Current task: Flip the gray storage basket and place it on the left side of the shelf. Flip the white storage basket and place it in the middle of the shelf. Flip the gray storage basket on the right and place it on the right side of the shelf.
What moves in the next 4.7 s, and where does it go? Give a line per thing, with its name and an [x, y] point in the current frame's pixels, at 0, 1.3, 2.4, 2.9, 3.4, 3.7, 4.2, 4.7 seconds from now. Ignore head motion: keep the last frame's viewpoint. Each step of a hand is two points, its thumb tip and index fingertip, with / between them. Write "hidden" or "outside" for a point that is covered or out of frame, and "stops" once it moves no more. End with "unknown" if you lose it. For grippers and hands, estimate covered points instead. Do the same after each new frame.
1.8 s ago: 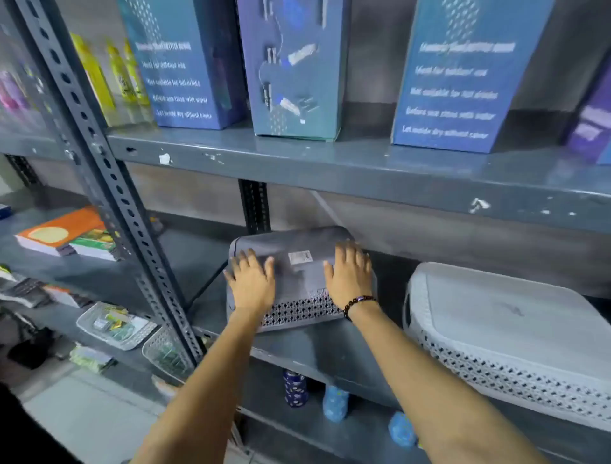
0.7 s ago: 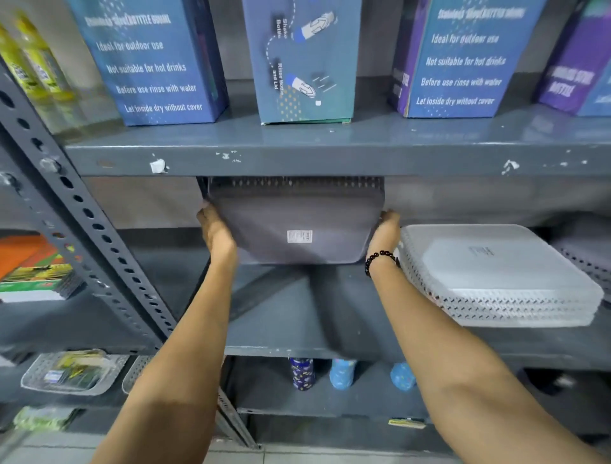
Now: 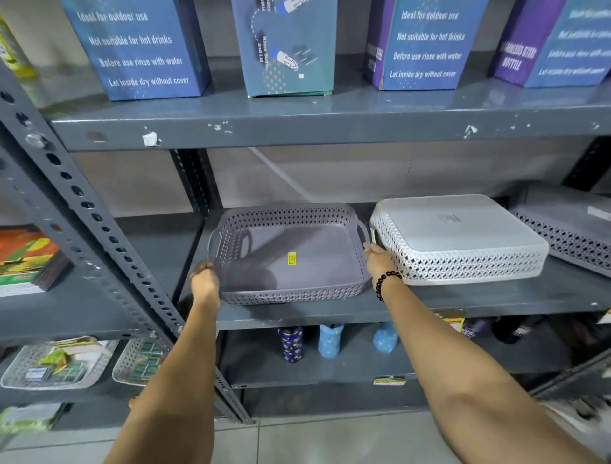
white perforated storage basket: [458, 237] [448, 241] [438, 238] [439, 245] [425, 245] stops
gray perforated storage basket: [568, 225] [568, 225] [568, 225] [568, 225] [568, 225] [554, 234] [544, 243] [560, 188]
left hand: [210, 271]/[222, 263] [398, 209]/[377, 220] [379, 231]/[382, 238] [375, 243]/[369, 232] [490, 210]/[469, 200] [552, 192]/[526, 186] [564, 184]/[531, 188] [528, 163]/[538, 181]
right hand: [365, 252]/[362, 247] [505, 215]/[509, 218] [506, 223]/[504, 229] [526, 247]/[529, 246] [595, 225]/[588, 217] outside outside outside

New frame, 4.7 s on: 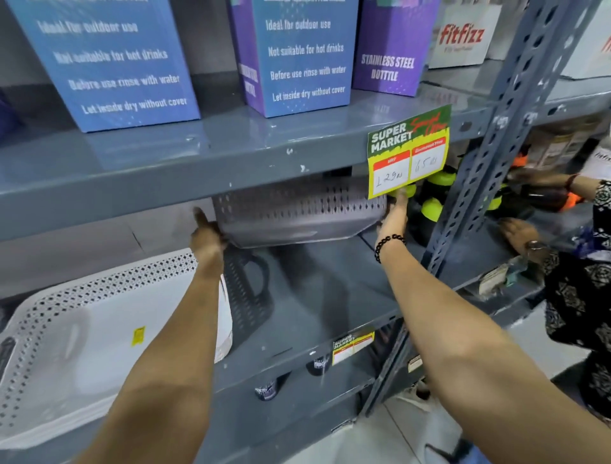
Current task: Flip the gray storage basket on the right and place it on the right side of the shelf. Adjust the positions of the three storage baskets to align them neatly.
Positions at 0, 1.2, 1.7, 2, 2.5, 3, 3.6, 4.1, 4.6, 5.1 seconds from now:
white perforated storage basket: [110, 340] [110, 339] [154, 324] [156, 325] [155, 325] [142, 328] [144, 329] [147, 334] [146, 339] [145, 340]
gray perforated storage basket: [301, 212] [312, 265] [313, 264] [309, 265] [305, 268] [315, 275] stops
left hand: [208, 208]/[231, 226] [215, 266]/[196, 267] outside outside outside outside outside outside outside outside
right hand: [395, 189]/[383, 200] [322, 248]/[323, 238] [229, 264]/[228, 273] [230, 269]/[232, 263] [228, 275]/[233, 283] [227, 286]/[221, 257] [232, 292]/[223, 259] [230, 292]/[230, 269] [234, 297]/[231, 265] [234, 300]/[228, 266]

